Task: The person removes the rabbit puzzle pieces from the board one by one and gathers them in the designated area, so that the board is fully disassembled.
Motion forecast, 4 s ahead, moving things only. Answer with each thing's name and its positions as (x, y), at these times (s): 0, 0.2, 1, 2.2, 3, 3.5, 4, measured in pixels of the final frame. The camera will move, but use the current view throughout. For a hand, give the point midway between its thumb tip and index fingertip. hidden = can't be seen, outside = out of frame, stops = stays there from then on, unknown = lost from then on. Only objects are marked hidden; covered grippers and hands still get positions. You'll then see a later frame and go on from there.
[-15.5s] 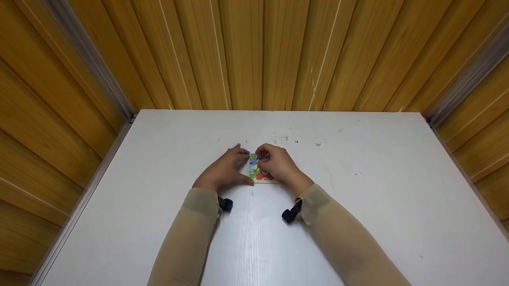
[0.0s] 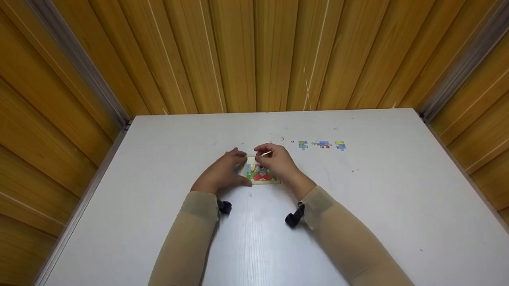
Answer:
right hand: (259, 157) (258, 161) (257, 171) stops

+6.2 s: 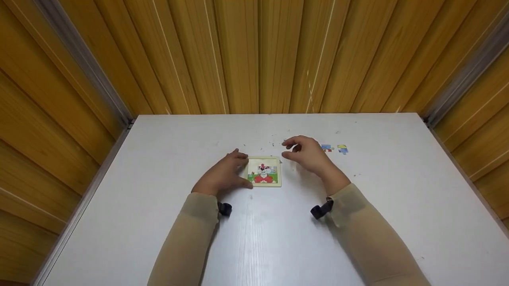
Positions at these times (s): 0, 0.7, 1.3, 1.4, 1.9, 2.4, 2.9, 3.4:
right hand: (287, 152) (270, 164) (267, 172) (267, 173) (267, 173) (266, 172) (266, 171) (267, 165)

